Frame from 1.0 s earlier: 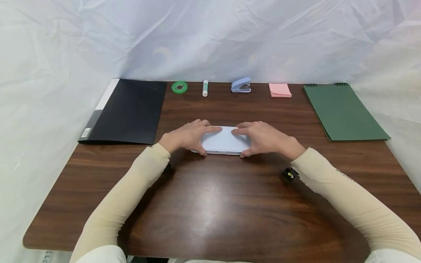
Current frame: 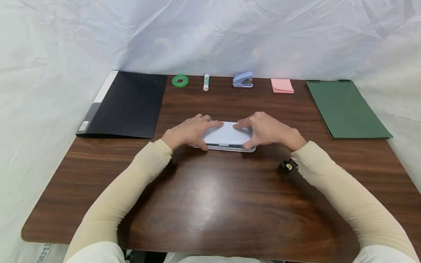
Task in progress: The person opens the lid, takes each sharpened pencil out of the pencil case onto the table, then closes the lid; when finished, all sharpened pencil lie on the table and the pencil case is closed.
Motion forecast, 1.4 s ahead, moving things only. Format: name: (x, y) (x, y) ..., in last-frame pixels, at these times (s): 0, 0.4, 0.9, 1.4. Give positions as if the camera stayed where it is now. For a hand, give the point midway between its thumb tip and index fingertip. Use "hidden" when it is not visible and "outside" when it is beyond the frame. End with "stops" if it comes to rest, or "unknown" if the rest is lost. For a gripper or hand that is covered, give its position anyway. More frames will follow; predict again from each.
left hand: (216, 137) (216, 136) (205, 131) (198, 121)
right hand: (239, 137) (240, 135) (241, 126) (244, 105)

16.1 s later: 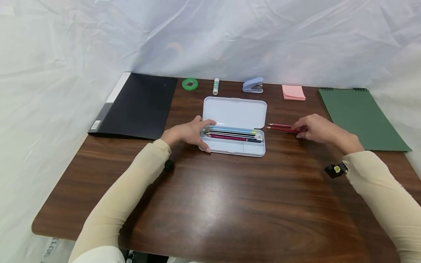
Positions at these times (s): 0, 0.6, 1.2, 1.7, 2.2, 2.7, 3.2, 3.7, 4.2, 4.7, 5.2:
right hand: (298, 133) (300, 131) (302, 128) (303, 128) (303, 128) (303, 127) (280, 120) (245, 128) (234, 134) stops

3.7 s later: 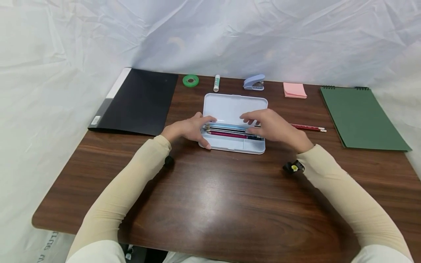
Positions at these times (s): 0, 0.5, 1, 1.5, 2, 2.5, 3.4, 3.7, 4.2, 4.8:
dark striped pencil: hidden (233, 130) (233, 129) (233, 129) (234, 128) (245, 127) (276, 129) (288, 131) (295, 132) (296, 130)
right hand: (246, 125) (234, 131) (234, 131) (234, 130) (233, 129) (244, 127) (283, 130) (294, 132) (300, 132) (305, 130)

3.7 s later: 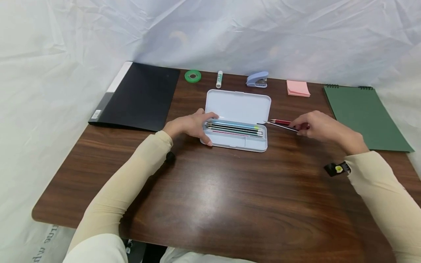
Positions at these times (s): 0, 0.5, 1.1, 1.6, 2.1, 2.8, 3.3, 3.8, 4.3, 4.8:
dark striped pencil: (291, 129) (298, 131) (299, 129) stops
right hand: (297, 131) (303, 131) (308, 129) (311, 127) (312, 126) (282, 118) (247, 128) (237, 128) (235, 129) (234, 130)

